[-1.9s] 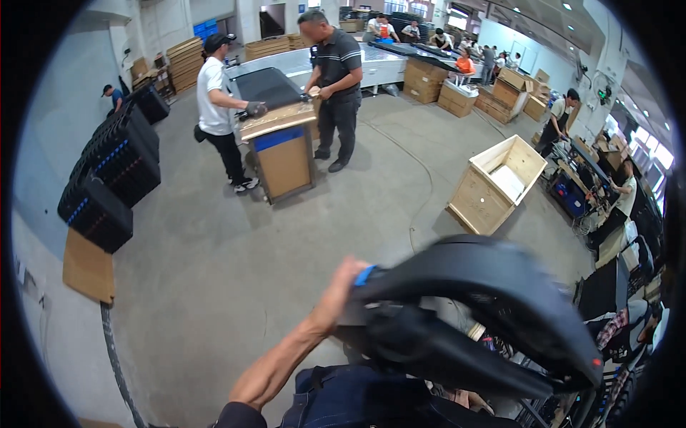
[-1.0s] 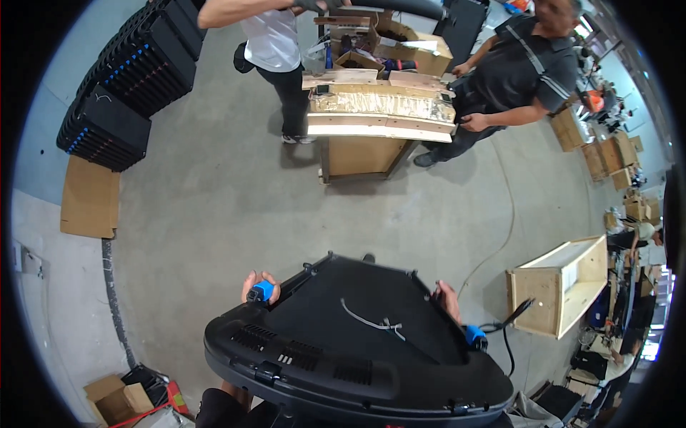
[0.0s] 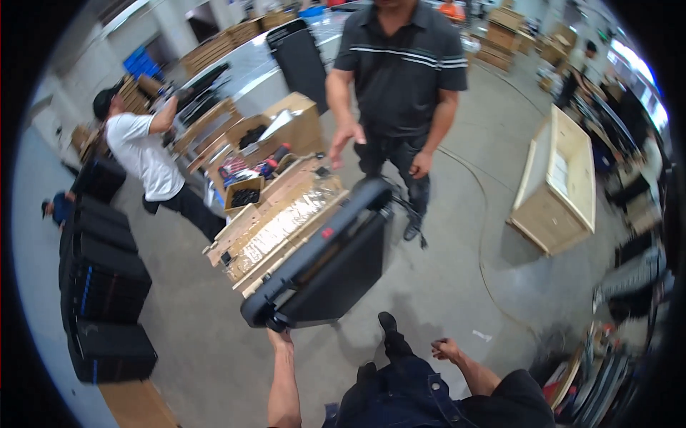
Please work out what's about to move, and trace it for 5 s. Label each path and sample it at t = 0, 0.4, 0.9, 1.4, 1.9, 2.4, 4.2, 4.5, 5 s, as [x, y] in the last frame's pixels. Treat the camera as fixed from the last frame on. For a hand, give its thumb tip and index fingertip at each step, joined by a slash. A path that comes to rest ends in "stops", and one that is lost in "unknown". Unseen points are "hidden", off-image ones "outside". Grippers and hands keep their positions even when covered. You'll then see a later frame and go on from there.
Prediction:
left hand: [264, 322]/[271, 316] [344, 370]/[345, 375] [447, 420]/[440, 420] outside outside outside unknown
right hand: [431, 344]/[429, 345] outside outside outside outside [588, 419]/[585, 418] unknown

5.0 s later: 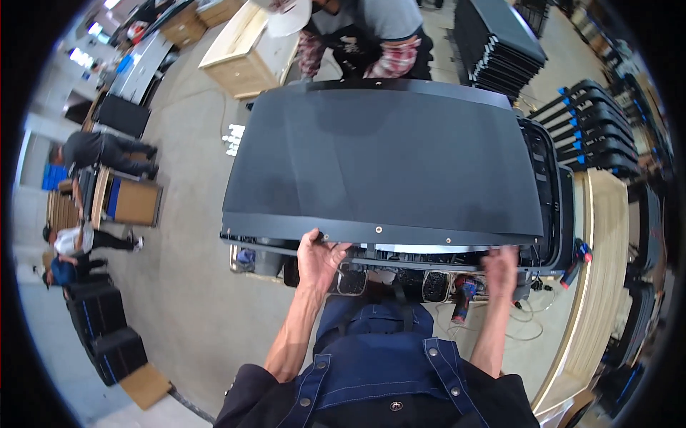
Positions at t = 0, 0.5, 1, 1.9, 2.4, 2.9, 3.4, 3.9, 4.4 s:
treadmill deck board with black belt: [381, 163] [376, 182] [378, 175] [418, 187] [395, 175] [417, 186] [373, 178] stops
black pneumatic screwdriver: hidden hidden hidden hidden [539, 288] [545, 292] [579, 334] [552, 386] [449, 322]
left hand: [315, 229]/[333, 223] [302, 239]/[305, 241] [298, 255]/[307, 262] [259, 239]/[281, 242] [259, 227]/[271, 222] [271, 228]/[282, 226] [305, 285]/[302, 285] [316, 271]/[315, 268] [348, 295]/[355, 286]
right hand: [502, 246]/[501, 231] [530, 250]/[524, 259] [521, 255]/[519, 259] [509, 269]/[520, 268] [526, 292]/[531, 295] [540, 289]/[541, 290] [591, 334]/[586, 327] [572, 385]/[583, 362] [473, 317]/[483, 278]

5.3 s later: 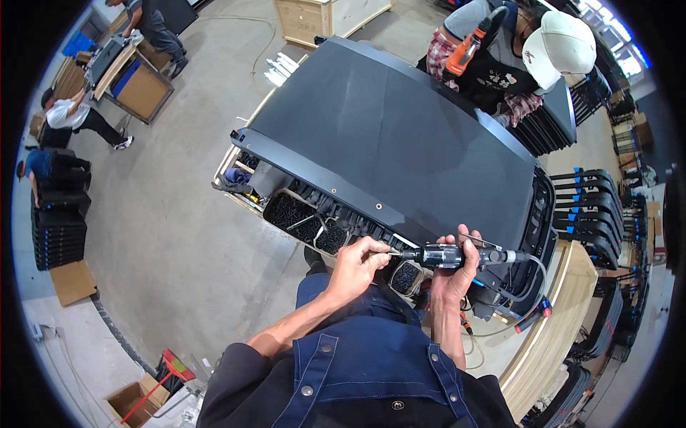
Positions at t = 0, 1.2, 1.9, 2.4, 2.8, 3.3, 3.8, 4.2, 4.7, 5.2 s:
black pneumatic screwdriver: [452, 256] [406, 187] [407, 203] [407, 203] [407, 203] [407, 203] [407, 203] [417, 188] [417, 193] [421, 203]
small silver wrench: [303, 221] [303, 221] [320, 226] [302, 257] [316, 287] [356, 291] [351, 289] [366, 257] [365, 253] [373, 252]
left hand: [387, 256]/[387, 250] [336, 190]/[343, 204] [309, 224]/[307, 219] [304, 249]/[309, 233] [329, 253]/[334, 260] [372, 271]/[376, 256] [370, 252]/[368, 251] [382, 218]/[381, 223] [388, 224]/[381, 226] [390, 226]/[390, 222]
right hand: [469, 241]/[473, 231] [383, 192]/[397, 168] [336, 255]/[339, 252] [334, 248]/[338, 248] [346, 251]/[346, 249] [382, 270]/[389, 262] [378, 262]/[380, 257] [393, 215]/[404, 159] [385, 205]/[403, 174] [386, 206]/[408, 185]

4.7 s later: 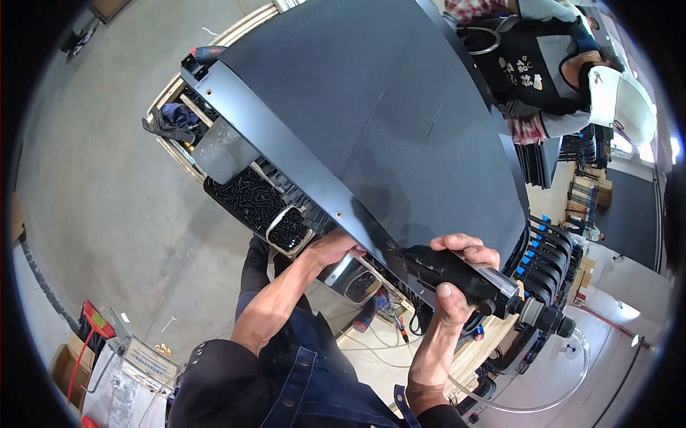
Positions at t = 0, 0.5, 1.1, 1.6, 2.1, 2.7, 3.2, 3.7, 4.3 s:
treadmill deck board with black belt: [386, 128] [386, 128] [386, 128] [386, 128] [386, 128] [405, 167] [404, 156] [420, 182] [433, 176]
black pneumatic screwdriver: [472, 281] [462, 286] [456, 283] [464, 289] [484, 349] [452, 379] [424, 331] [429, 333] [429, 333]
small silver wrench: [338, 271] [347, 271] [344, 267] [319, 242] [275, 208] hidden hidden hidden [251, 202]
left hand: [371, 237]/[361, 239] [374, 242]/[372, 235] [373, 234]/[375, 230] [309, 235]/[305, 232] [266, 201]/[267, 189] [341, 195]/[341, 197] [334, 183]/[330, 179] [342, 193]/[334, 189] [300, 260]/[292, 250]
right hand: [437, 297]/[468, 252] [438, 298]/[470, 273] [436, 305]/[478, 247] [443, 269]/[478, 258] [487, 344]/[507, 321] [452, 371]/[453, 374] [419, 327]/[424, 327] [381, 336]/[382, 329] [388, 327]/[393, 319]

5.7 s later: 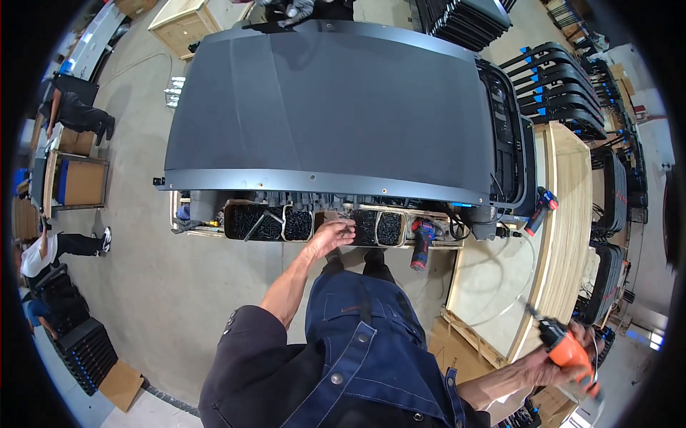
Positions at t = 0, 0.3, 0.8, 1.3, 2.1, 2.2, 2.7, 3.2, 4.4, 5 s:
orange pneumatic screwdriver: [566, 351] [528, 291] [540, 248] [558, 238] [548, 176] [551, 180] [542, 193] [532, 189] [529, 238] [427, 184]
left hand: [345, 224]/[352, 224] [357, 231]/[360, 228] [431, 239]/[436, 245] [462, 228]/[461, 236] [469, 202]/[478, 209] [471, 197]/[481, 205] [472, 203]/[481, 212] [472, 242]/[480, 243] [411, 223]/[421, 229] [383, 191]/[400, 200]
right hand: [582, 368]/[597, 342] [545, 288]/[549, 263] [537, 240]/[539, 225] [548, 234]/[553, 218] [512, 174]/[523, 159] [517, 173]/[528, 160] [509, 187]/[525, 173] [496, 193]/[509, 174] [512, 230]/[519, 203] [396, 187]/[410, 161]

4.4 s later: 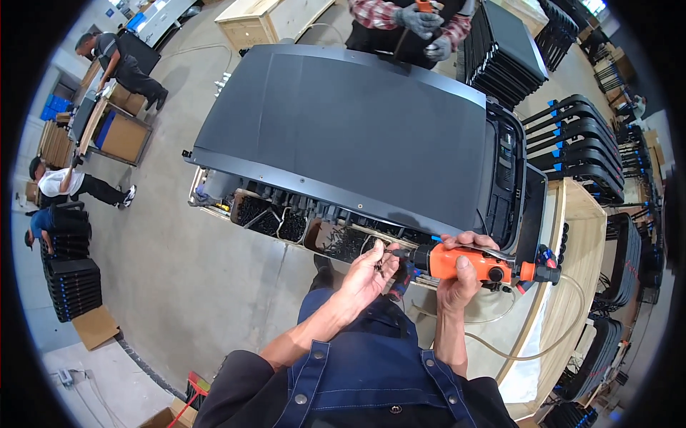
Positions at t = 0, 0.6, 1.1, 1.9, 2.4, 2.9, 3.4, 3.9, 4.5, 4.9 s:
orange pneumatic screwdriver: [469, 264] [386, 198] [372, 193] [373, 194] [310, 162] [247, 140] [240, 155] [242, 152] [232, 135] [246, 142]
left hand: [379, 241]/[388, 249] [367, 210]/[381, 222] [345, 238]/[355, 241] [299, 231]/[308, 228] [277, 196]/[286, 196] [273, 176]/[281, 180] [272, 186]/[279, 192] [256, 216]/[270, 212] [234, 204]/[243, 201] [224, 199]/[233, 195]
right hand: [463, 259]/[481, 236] [358, 196]/[369, 174] [350, 194]/[354, 177] [372, 186]/[384, 162] [295, 159]/[313, 134] [235, 154]/[237, 128] [235, 164]/[228, 143] [234, 167]/[230, 150] [223, 135]/[237, 108] [238, 137]/[253, 117]

